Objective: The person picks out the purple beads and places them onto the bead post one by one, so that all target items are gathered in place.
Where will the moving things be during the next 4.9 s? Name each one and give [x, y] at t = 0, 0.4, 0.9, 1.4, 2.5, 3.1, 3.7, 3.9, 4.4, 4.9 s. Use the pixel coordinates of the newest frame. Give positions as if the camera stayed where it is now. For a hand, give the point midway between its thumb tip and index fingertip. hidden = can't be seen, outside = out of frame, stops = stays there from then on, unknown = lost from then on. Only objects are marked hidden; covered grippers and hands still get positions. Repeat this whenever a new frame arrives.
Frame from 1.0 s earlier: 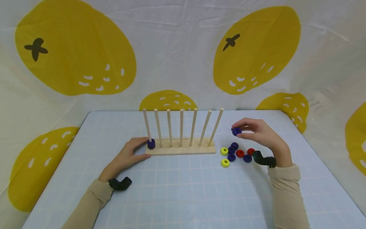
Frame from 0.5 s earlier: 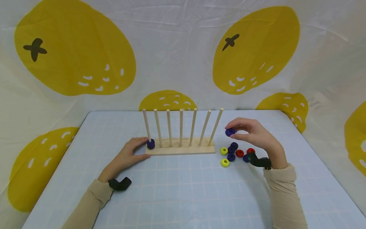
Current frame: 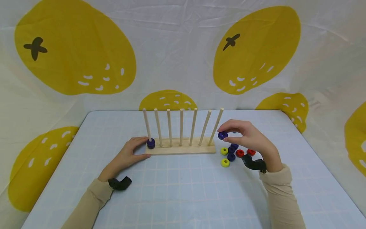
purple bead: [222, 135] [215, 139] [209, 137] [204, 131] [187, 105] [168, 98] [150, 101] [147, 104] [145, 107] [145, 113]
right hand: [222, 137] [214, 141] [208, 140] [203, 133] [185, 105] [166, 98] [148, 100] [145, 103] [142, 107] [141, 112]

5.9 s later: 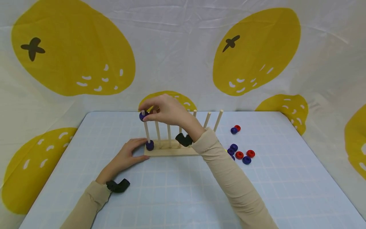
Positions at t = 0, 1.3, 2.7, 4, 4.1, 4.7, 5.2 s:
purple bead: [144, 116] [149, 141] stops
right hand: [139, 116] [154, 100] [232, 107] [235, 128] [234, 129] [233, 135] [232, 135]

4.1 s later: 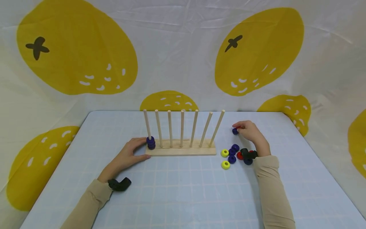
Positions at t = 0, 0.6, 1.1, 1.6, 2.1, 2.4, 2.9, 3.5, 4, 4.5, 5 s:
purple bead: [235, 131] [234, 134] [235, 134] [235, 132] [235, 127] [235, 124] [234, 116] [235, 111] [233, 106] [224, 98] [212, 92]
right hand: [236, 129] [234, 135] [234, 135] [234, 133] [233, 128] [233, 124] [232, 116] [234, 110] [234, 106] [225, 98] [213, 91]

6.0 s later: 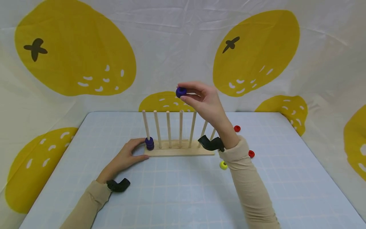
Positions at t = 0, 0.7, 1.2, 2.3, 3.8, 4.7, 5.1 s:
purple bead: [181, 92] [162, 96] [149, 99] [143, 108] [149, 137] stops
right hand: [179, 92] [160, 95] [145, 99] [141, 109] [141, 108] [159, 106] [179, 109]

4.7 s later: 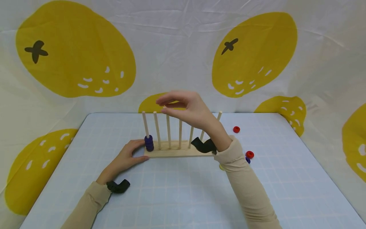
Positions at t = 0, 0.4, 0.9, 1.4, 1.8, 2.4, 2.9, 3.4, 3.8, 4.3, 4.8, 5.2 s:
right hand: [158, 107] [178, 109] [200, 114] [221, 120] [231, 124] [237, 128] [235, 136] [233, 147] stops

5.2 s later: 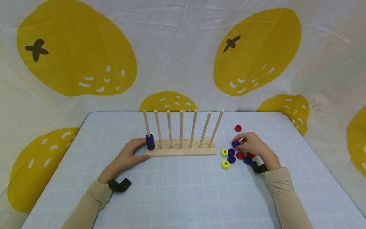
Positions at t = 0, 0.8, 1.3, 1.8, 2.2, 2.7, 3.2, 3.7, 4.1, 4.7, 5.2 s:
purple bead: [236, 144] [235, 141] [233, 137] [232, 131] [233, 128] [233, 126] [229, 128] [225, 126] [218, 121] [207, 112] [195, 104]
right hand: [234, 146] [234, 144] [232, 139] [232, 133] [233, 130] [233, 129] [230, 133] [226, 131] [220, 127] [208, 117] [193, 108]

